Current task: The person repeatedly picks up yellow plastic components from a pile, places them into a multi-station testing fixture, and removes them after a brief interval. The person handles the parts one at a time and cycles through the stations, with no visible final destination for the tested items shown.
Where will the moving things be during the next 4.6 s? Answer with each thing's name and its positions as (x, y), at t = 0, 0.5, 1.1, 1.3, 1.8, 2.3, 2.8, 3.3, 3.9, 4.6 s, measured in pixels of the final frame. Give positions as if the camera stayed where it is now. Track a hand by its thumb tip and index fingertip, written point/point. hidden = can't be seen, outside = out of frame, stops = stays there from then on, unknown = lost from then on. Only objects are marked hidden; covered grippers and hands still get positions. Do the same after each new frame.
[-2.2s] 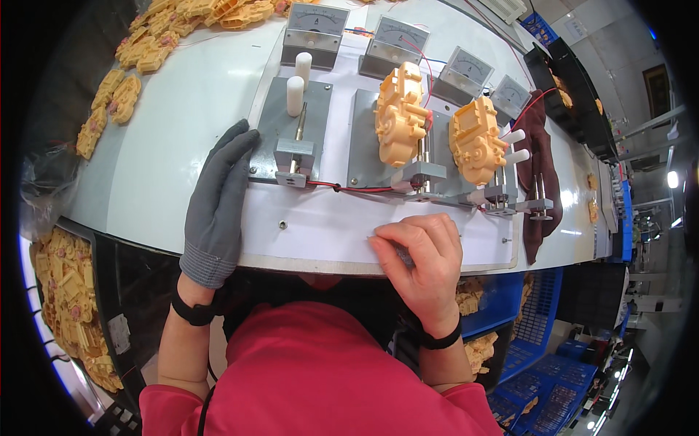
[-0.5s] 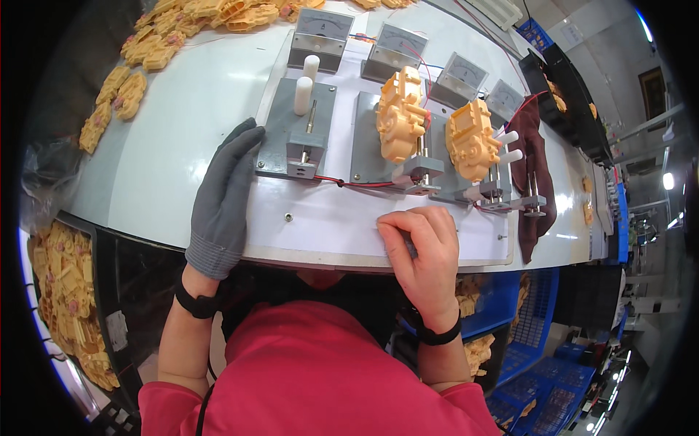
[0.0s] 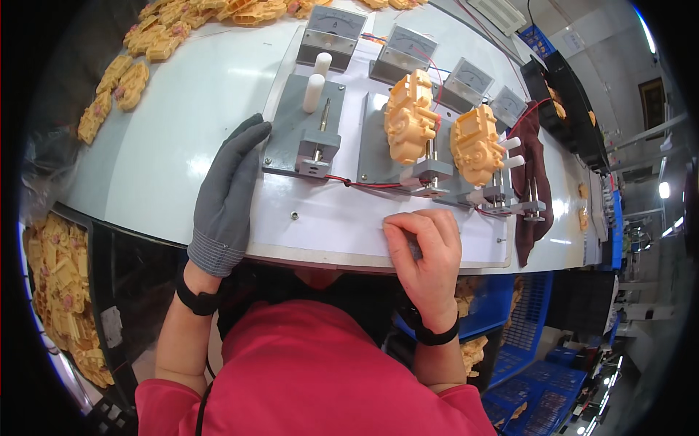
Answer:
yellow plastic gearbox: (411, 118) (411, 118) (411, 118) (411, 118) (411, 118) (411, 118) (411, 118) (403, 113) (409, 110) (444, 320)
gray sliding probe clamp: (431, 191) (431, 191) (431, 191) (422, 193) (400, 199) (418, 185) (420, 185) (413, 184) (395, 201) (418, 188)
left hand: (249, 157)/(264, 129) (253, 164)/(267, 133) (231, 173)/(244, 144) (199, 189)/(198, 161) (207, 175)/(200, 144) (219, 124)/(231, 90) (380, 129)/(461, 102) (348, 110)/(438, 95) (383, 104)/(424, 101) outside/(521, 416)
right hand: (387, 227)/(395, 222) (396, 231)/(401, 226) (392, 237)/(441, 194) (369, 239)/(407, 191) (367, 240)/(399, 198) (378, 234)/(422, 179) (390, 225)/(437, 172) (398, 216)/(441, 183) (376, 219)/(408, 193) (451, 318)/(443, 307)

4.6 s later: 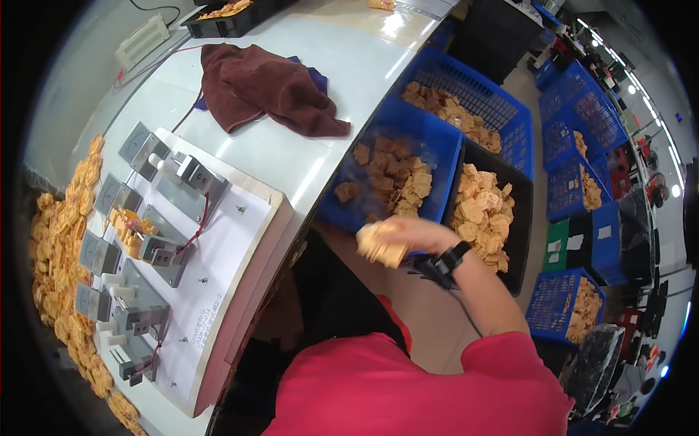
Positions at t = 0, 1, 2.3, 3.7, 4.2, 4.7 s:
right hand: (379, 238)/(371, 234) (239, 245)/(220, 222) (229, 271)/(220, 267) (223, 276)/(216, 272) stops

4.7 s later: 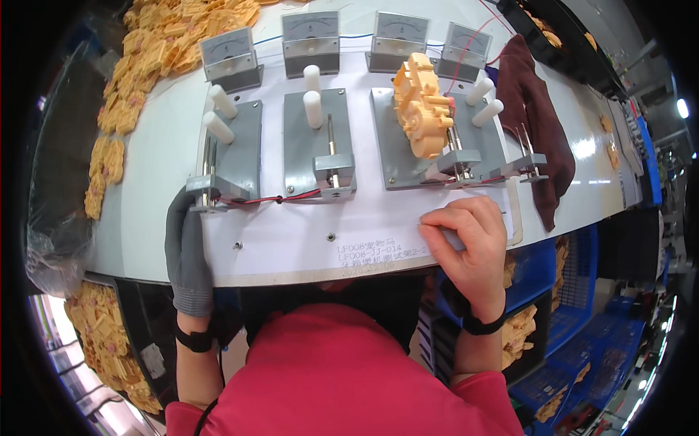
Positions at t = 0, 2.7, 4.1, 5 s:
right hand: (426, 226)/(432, 220) (430, 224)/(436, 217) (431, 220)/(437, 213) (429, 192)/(457, 163)

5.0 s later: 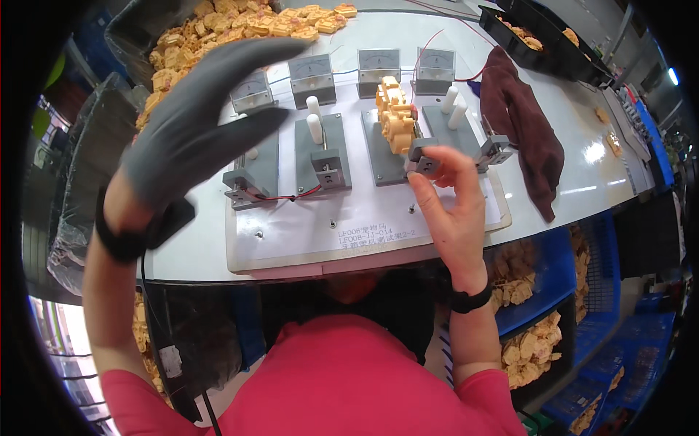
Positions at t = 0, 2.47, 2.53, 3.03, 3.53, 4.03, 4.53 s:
yellow plastic gearbox: hidden (166, 211) (169, 209) (173, 215) (191, 213) (197, 202) (205, 179)
gray sliding probe clamp: (240, 197) (240, 197) (240, 197) (240, 197) (240, 197) (240, 197) (248, 217)
left hand: (270, 116)/(295, 57) (149, 191)/(174, 184) (151, 195)/(178, 185) (149, 211)/(183, 187) (174, 209)/(204, 193) (175, 202)/(202, 185) (186, 176)/(202, 159)

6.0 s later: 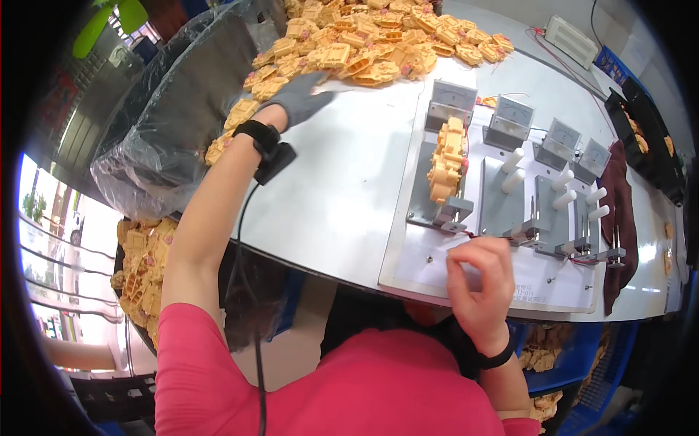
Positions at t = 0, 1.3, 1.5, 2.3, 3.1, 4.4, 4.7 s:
yellow plastic gearbox: hidden (337, 82) (426, 89) (493, 90) (515, 149) (523, 178) (522, 176)
gray sliding probe clamp: (531, 241) (531, 241) (526, 240) (531, 262) stops
left hand: (335, 95)/(321, 74) (311, 90)/(345, 62) (383, 64)/(449, 44) (480, 90)/(481, 55) (483, 140)/(515, 139) (501, 154)/(527, 167) (499, 155)/(529, 169)
right hand: (449, 262)/(456, 250) (515, 255)/(542, 233) (506, 256)/(531, 231) (506, 266)/(521, 252) stops

